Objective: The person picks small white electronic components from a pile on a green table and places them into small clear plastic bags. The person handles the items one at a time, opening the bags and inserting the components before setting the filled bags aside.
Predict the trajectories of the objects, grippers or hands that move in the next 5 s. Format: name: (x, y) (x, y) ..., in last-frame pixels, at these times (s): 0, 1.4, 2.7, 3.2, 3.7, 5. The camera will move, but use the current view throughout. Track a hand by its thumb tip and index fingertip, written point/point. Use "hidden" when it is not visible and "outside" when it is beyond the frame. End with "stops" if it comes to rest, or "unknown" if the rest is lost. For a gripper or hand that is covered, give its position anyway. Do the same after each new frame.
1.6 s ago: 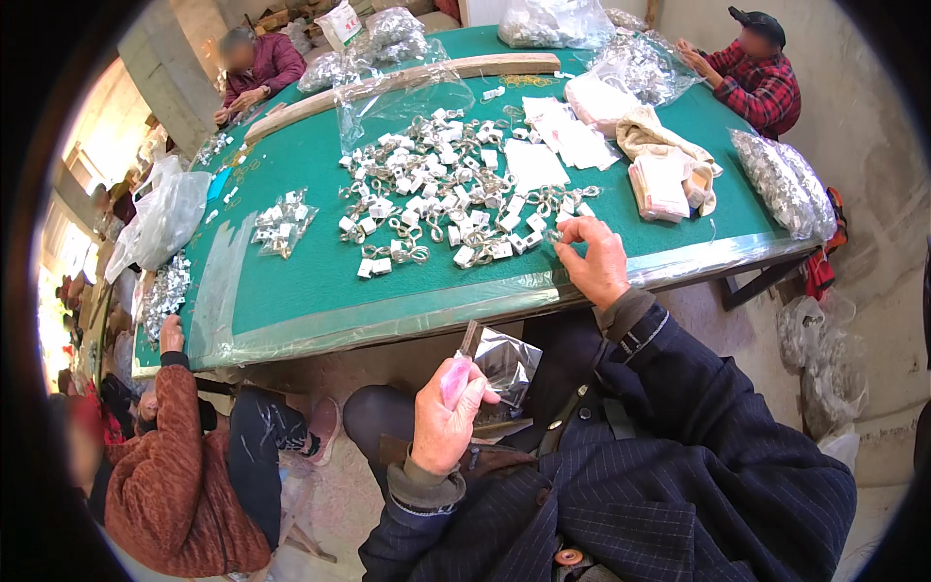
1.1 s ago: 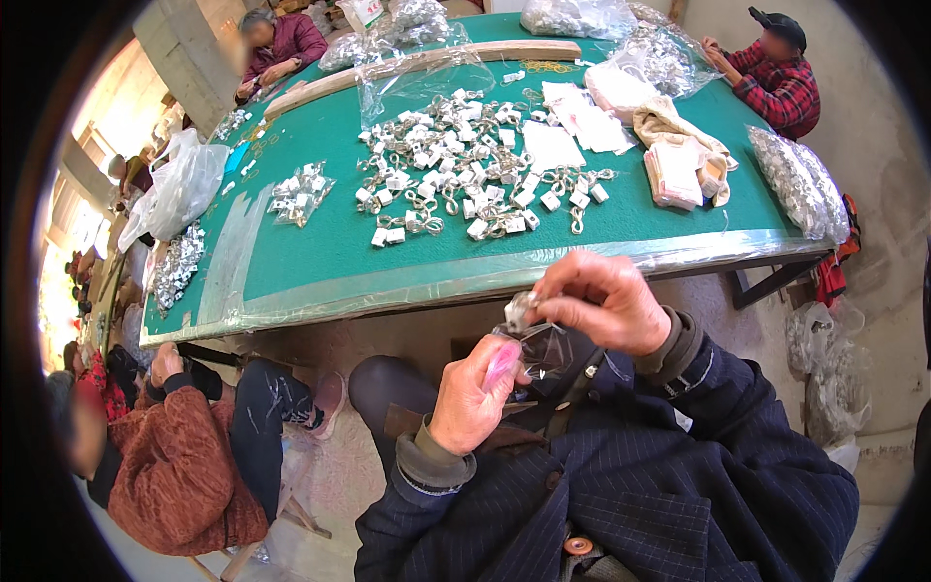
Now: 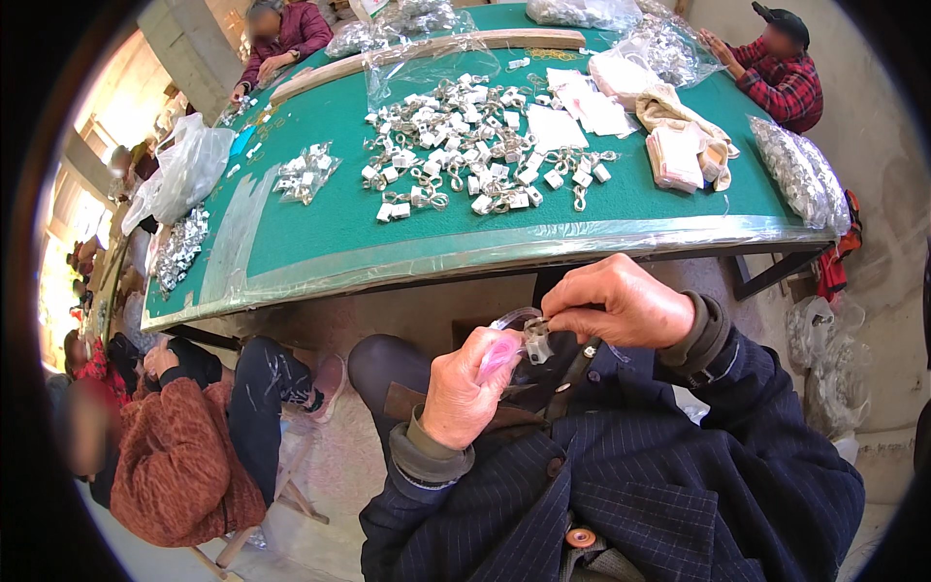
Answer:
stack of small plastic bags with pink strips: (498, 356) (473, 340) (476, 359) (446, 354) (471, 366) (287, 400)
small clear plastic bag: (527, 343) (522, 371) (536, 373) (502, 357) (515, 365) (480, 383)
small white component with metal clasp: (537, 343) (525, 381) (544, 370) (514, 365) (527, 368) (501, 386)
left hand: (515, 357)/(515, 343) (508, 344)/(504, 342) (509, 358)/(509, 361) (488, 348)/(478, 345) (494, 358)/(486, 349) (308, 417)/(297, 386)
right hand: (558, 331)/(548, 320) (519, 330)/(521, 321) (515, 326)/(504, 306) (509, 338)/(506, 318) (516, 335)/(505, 328) (488, 350)/(476, 349)

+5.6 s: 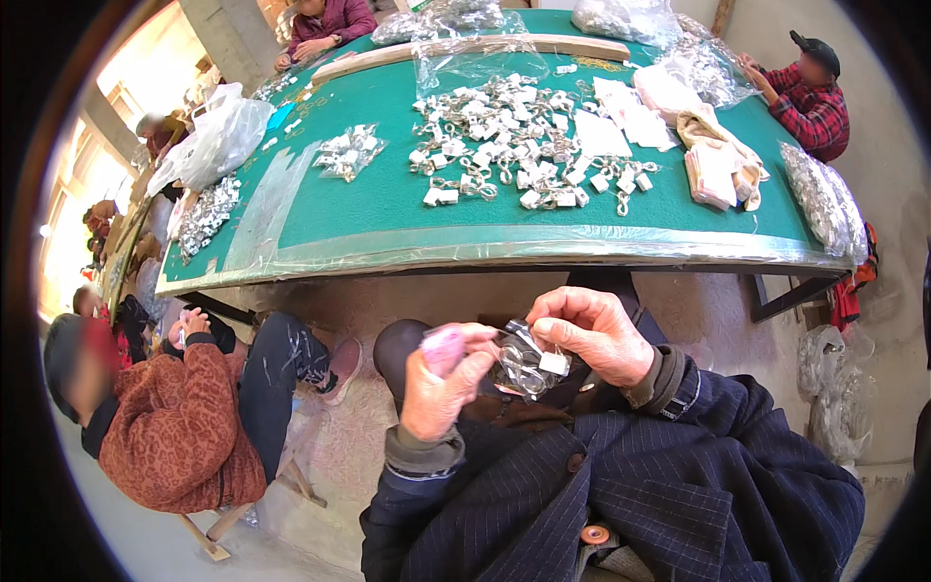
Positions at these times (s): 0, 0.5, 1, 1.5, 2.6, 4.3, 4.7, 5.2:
stack of small plastic bags with pink strips: (442, 351) (451, 353) (451, 335) (346, 248) (493, 326) (496, 313) (518, 320) (539, 342)
small clear plastic bag: (529, 361) (529, 369) (519, 365) (369, 162) hidden hidden hidden hidden
small clear plastic bag: hidden hidden hidden hidden (515, 293) (540, 308) (558, 319) (580, 336)
small white component with metal clasp: (545, 365) (537, 377) (532, 371) (371, 157) hidden hidden hidden hidden
small white component with metal clasp: (626, 188) (626, 188) (626, 188) (626, 188) (626, 188) (625, 201) (628, 204) (597, 296)
left hand: (481, 355)/(483, 334) (495, 355)/(494, 351) (489, 340)/(495, 333) (354, 215)/(356, 205) (514, 316)/(533, 288) (524, 313)/(520, 314) (540, 321)/(538, 322) (559, 337)/(558, 329)
right hand: (541, 326)/(530, 322) (561, 332)/(547, 340) (522, 345)/(520, 346) (530, 300)/(508, 292) (541, 313)/(530, 324) (621, 219)/(632, 210) (632, 208)/(632, 200) (600, 310)/(593, 296)

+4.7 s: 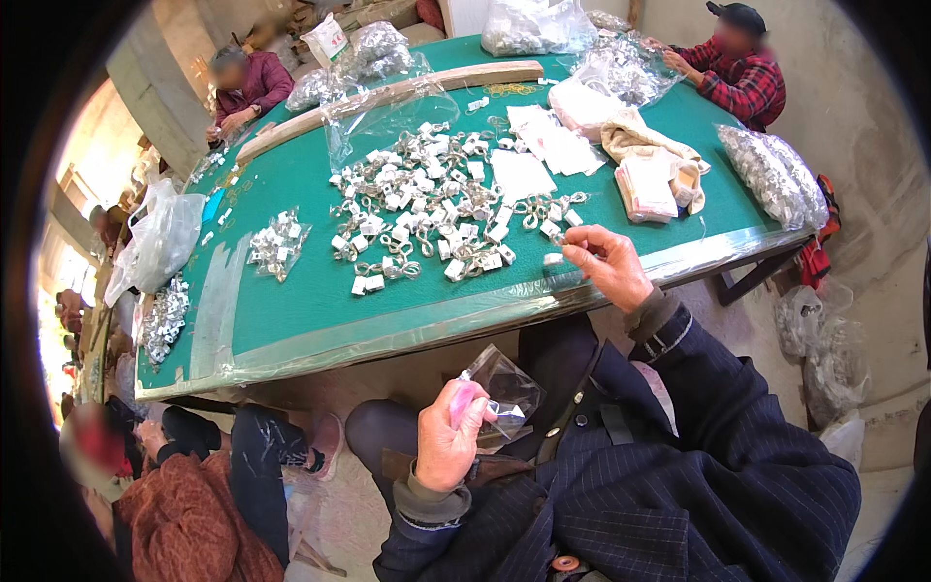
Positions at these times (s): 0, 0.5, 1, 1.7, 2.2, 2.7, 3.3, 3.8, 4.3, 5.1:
stack of small plastic bags with pink strips: (464, 402) (486, 422) (492, 429) (482, 421) (472, 422) (453, 429) (447, 422) (493, 444) (450, 438) (422, 433)
small clear plastic bag: (503, 391) (524, 414) (530, 416) (521, 430) (524, 437) (513, 427) (509, 422) (519, 446) (503, 459) (492, 435)
small white component with metal clasp: (554, 256) (514, 397) (516, 401) (528, 442) (532, 448) (525, 444) (521, 433) (525, 449) (517, 460) (508, 439)
left hand: (485, 398)/(485, 398) (506, 414)/(503, 405) (514, 429)/(508, 415) (514, 425)/(507, 407) (510, 420)/(501, 414) (495, 422)/(488, 414) (487, 418)/(488, 418) (489, 425)/(483, 411) (443, 430)/(443, 423) (462, 432)/(463, 413)
right hand: (563, 252)/(562, 243) (536, 391)/(526, 378) (533, 400)/(527, 380) (520, 419)/(516, 396) (517, 421)/(509, 407) (512, 405)/(511, 389) (511, 403)/(509, 384) (511, 420)/(497, 406) (507, 438)/(492, 427) (498, 410)/(489, 404)

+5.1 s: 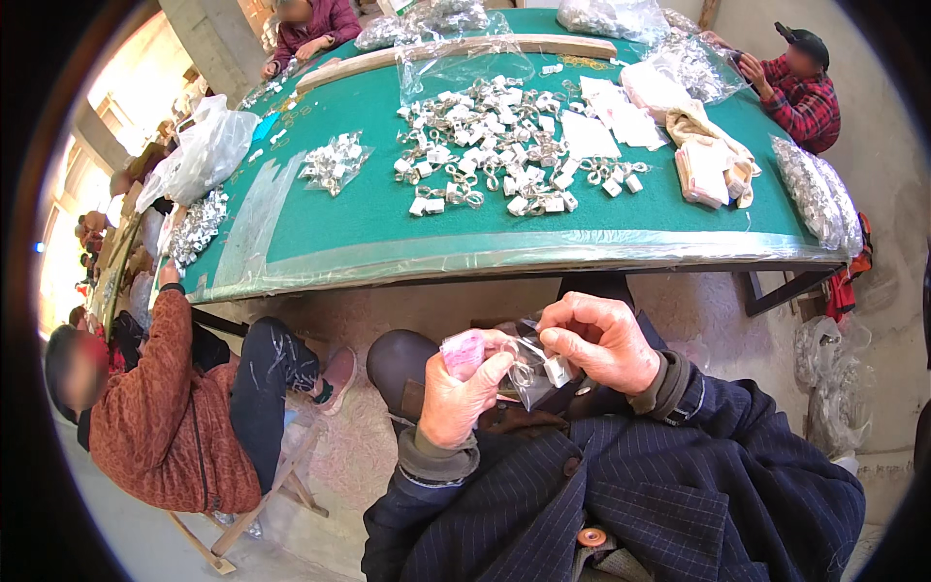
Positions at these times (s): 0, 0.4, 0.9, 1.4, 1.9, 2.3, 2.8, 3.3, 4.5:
stack of small plastic bags with pink strips: (463, 354) (453, 362) (463, 360) (328, 268) (498, 315) (500, 325) (483, 346) (513, 346) (526, 323)
small clear plastic bag: (535, 364) (534, 373) (530, 376) (359, 172) hidden hidden hidden hidden hidden
small clear plastic bag: hidden hidden hidden hidden (533, 313) (532, 323) (536, 357) (566, 364) (567, 323)
small white component with metal clasp: (551, 370) (548, 375) (544, 376) (366, 167) hidden hidden hidden hidden hidden
small white component with metal clasp: hidden hidden hidden hidden hidden (636, 179) (636, 179) (636, 179) (626, 196)
left hand: (505, 357)/(508, 340) (502, 359)/(501, 354) (506, 362)/(510, 360) (333, 229)/(337, 216) (523, 308)/(534, 296) (521, 320)/(538, 297) (517, 338)/(513, 334) (549, 356)/(546, 335) (552, 326)/(551, 331)
right hand: (547, 337)/(538, 331) (558, 347)/(537, 345) (531, 349)/(526, 349) (543, 319)/(526, 313) (530, 338)/(532, 330) (540, 329)/(531, 328) (547, 335)/(528, 322) (557, 339)/(557, 330) (616, 209)/(622, 202)

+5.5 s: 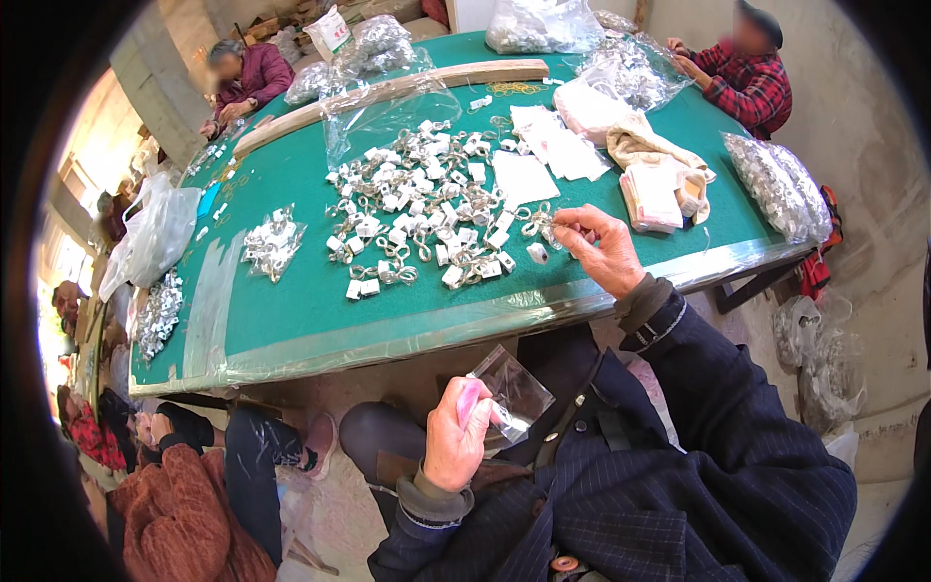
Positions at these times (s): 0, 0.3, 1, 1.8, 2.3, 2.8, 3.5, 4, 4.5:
stack of small plastic bags with pink strips: (468, 402) (492, 415) (502, 441) (493, 433) (488, 431) (482, 433) (469, 441) (458, 439) (450, 442)
small clear plastic bag: (511, 391) (530, 402) (536, 429) (542, 448) (535, 456) (528, 446) (529, 446) (515, 443) (515, 443)
small white component with metal clasp: (544, 243) (514, 337) (534, 441) (551, 468) (541, 476) (527, 469) (537, 470) (519, 461) (525, 458)
left hand: (492, 399)/(489, 398) (511, 414)/(510, 407) (515, 437)/(512, 425) (528, 443)/(521, 430) (523, 437)/(514, 431) (514, 432)/(505, 415) (508, 432)/(498, 425) (497, 433)/(499, 434) (495, 435)/(491, 435)
right hand: (555, 235)/(552, 224) (544, 308)/(535, 298) (566, 413)/(555, 412) (524, 407)/(532, 396) (516, 416)/(525, 407) (527, 419)/(515, 394) (525, 408)/(513, 396) (525, 421)/(516, 388) (523, 429)/(523, 399)

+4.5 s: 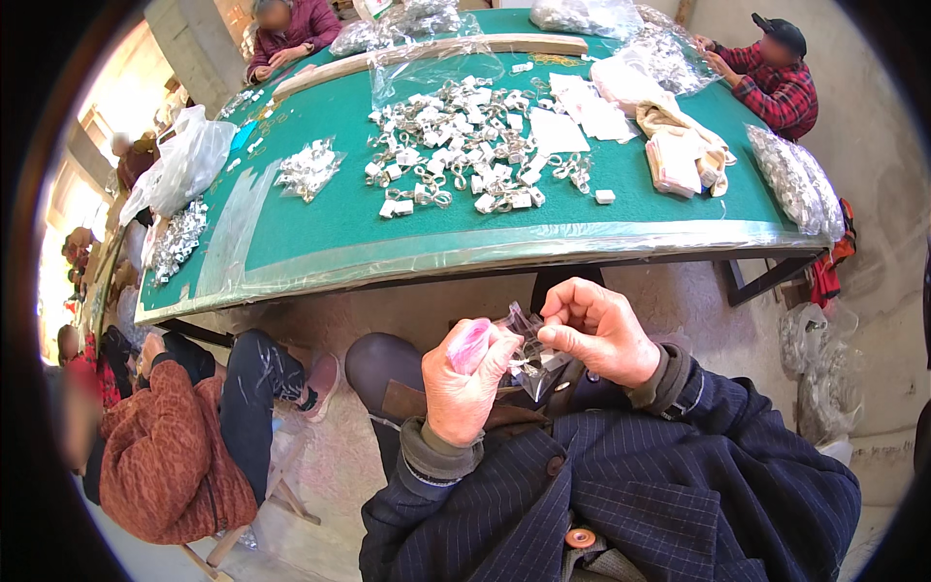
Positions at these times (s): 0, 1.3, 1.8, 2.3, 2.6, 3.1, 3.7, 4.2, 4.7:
stack of small plastic bags with pink strips: (468, 345) (485, 361) (483, 363) (507, 386) (523, 384) (301, 398) (448, 373) (428, 364) (328, 414)
small clear plastic bag: (532, 354) (545, 358) (541, 370) (541, 384) (548, 391) (525, 381) (521, 373) (529, 371) (521, 364)
small white component with metal clasp: (544, 358) (550, 372) (549, 378) (545, 383) (546, 385) (547, 388) (535, 382) (544, 381) (532, 371)
left hand: (515, 340)/(509, 343) (521, 362)/(516, 358) (517, 360)/(503, 340) (515, 368)/(511, 349) (519, 369)/(516, 347) (347, 400)/(350, 399) (492, 383)/(483, 349) (472, 361)/(469, 348) (352, 417)/(348, 403)
right hand: (541, 340)/(543, 313) (547, 346)/(536, 324) (543, 359)/(533, 345) (531, 365)/(523, 351) (532, 374)/(518, 357) (535, 358)/(520, 357) (529, 355)/(529, 347) (547, 354)/(533, 359) (546, 335)/(530, 350)

